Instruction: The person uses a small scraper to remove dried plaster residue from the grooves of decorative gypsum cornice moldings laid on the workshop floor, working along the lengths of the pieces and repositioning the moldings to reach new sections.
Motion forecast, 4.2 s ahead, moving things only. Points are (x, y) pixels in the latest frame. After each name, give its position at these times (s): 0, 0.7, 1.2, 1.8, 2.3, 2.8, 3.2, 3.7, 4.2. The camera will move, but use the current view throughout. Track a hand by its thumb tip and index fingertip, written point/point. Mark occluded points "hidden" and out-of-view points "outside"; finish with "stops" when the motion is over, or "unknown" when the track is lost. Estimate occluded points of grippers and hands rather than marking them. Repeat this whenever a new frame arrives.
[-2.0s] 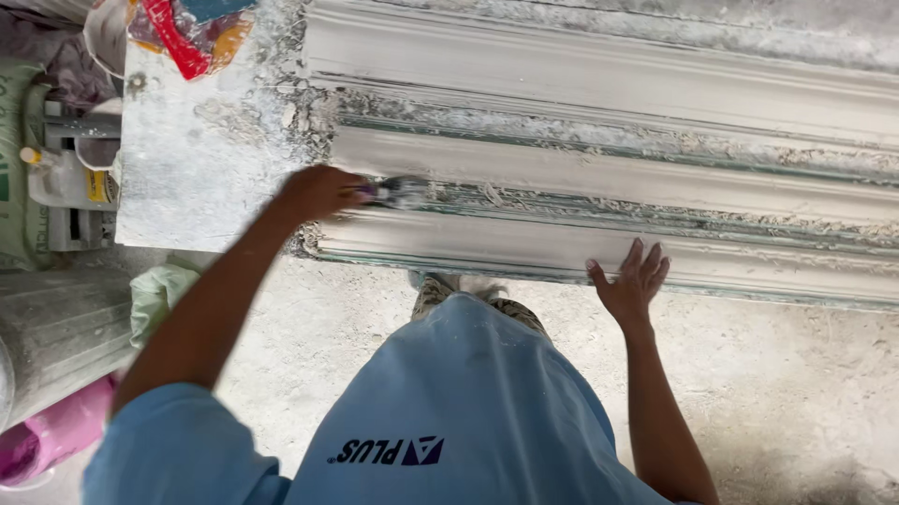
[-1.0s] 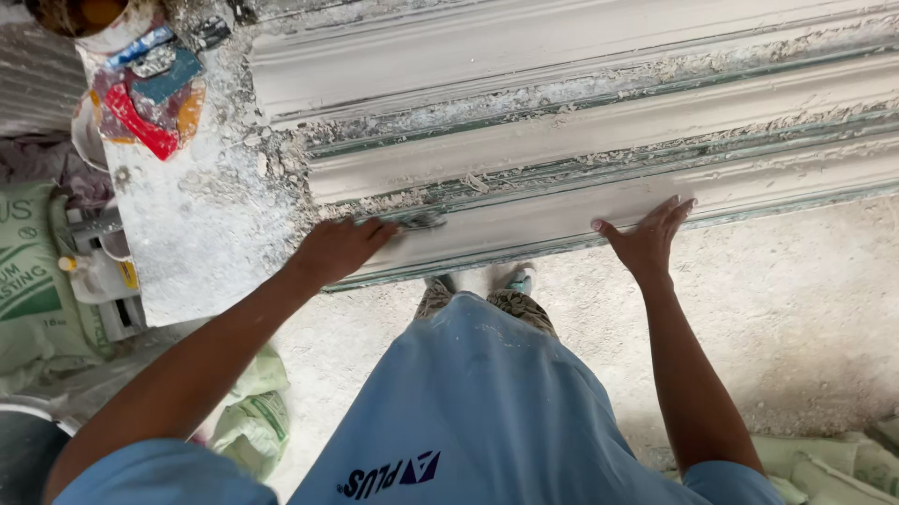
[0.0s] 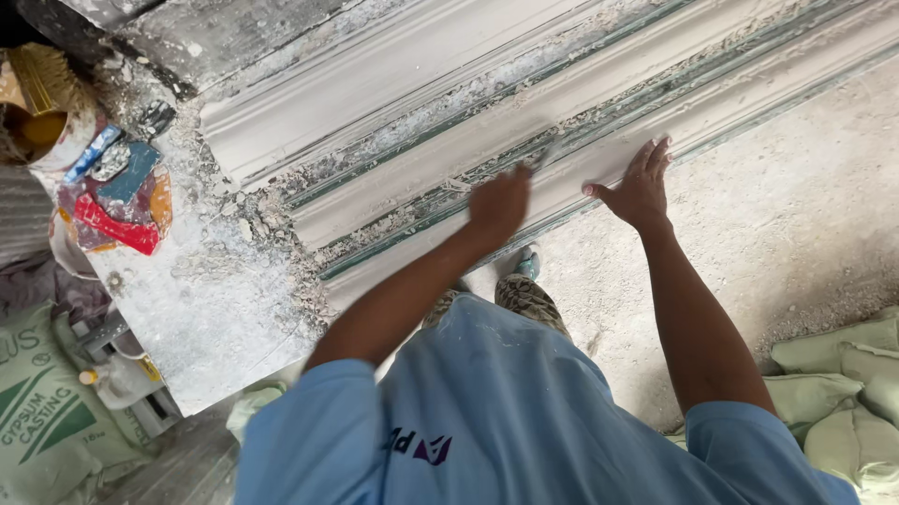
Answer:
small purple-handled scraper: (535, 164) (501, 195) (465, 211) (680, 90) (440, 201) (631, 102) (647, 118) (614, 115) (740, 48)
left hand: (519, 176)/(513, 185) (496, 211)/(501, 196) (441, 236)/(457, 214) (656, 105)/(652, 97) (435, 218)/(426, 204) (620, 131)/(619, 109) (636, 136)/(652, 117) (605, 133)/(613, 106) (721, 56)/(714, 46)
right hand: (578, 189)/(656, 137) (576, 190)/(653, 139) (573, 193)/(647, 144) (579, 225)/(600, 172) (700, 124)/(747, 71) (710, 122)/(763, 72) (700, 129)/(764, 77) (706, 120)/(767, 71) (686, 130)/(721, 87)

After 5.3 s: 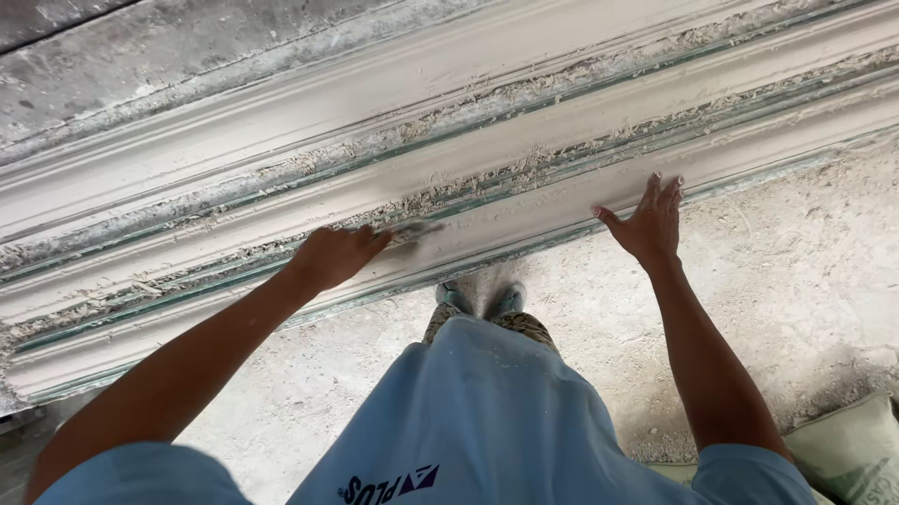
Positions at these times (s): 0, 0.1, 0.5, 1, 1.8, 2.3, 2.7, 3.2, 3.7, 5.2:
small purple-handled scraper: (402, 234) (394, 237) (551, 183) (520, 200) (512, 187) (600, 168) (661, 155) (601, 177) (685, 142) (798, 95)
left hand: (365, 250)/(386, 230) (364, 254)/(385, 232) (534, 188)/(538, 187) (507, 213)/(505, 207) (504, 195)/(498, 187) (561, 188)/(580, 170) (626, 172)/(637, 166) (570, 194)/(588, 177) (659, 159)/(672, 145) (788, 105)/(772, 106)
right hand: (592, 211)/(659, 173) (588, 210)/(661, 171) (591, 207)/(666, 167) (591, 209)/(661, 172) (582, 214)/(651, 181) (717, 175)/(782, 135) (719, 171)/(798, 135) (721, 173)/(803, 136) (761, 161)/(818, 134) (877, 113)/outside

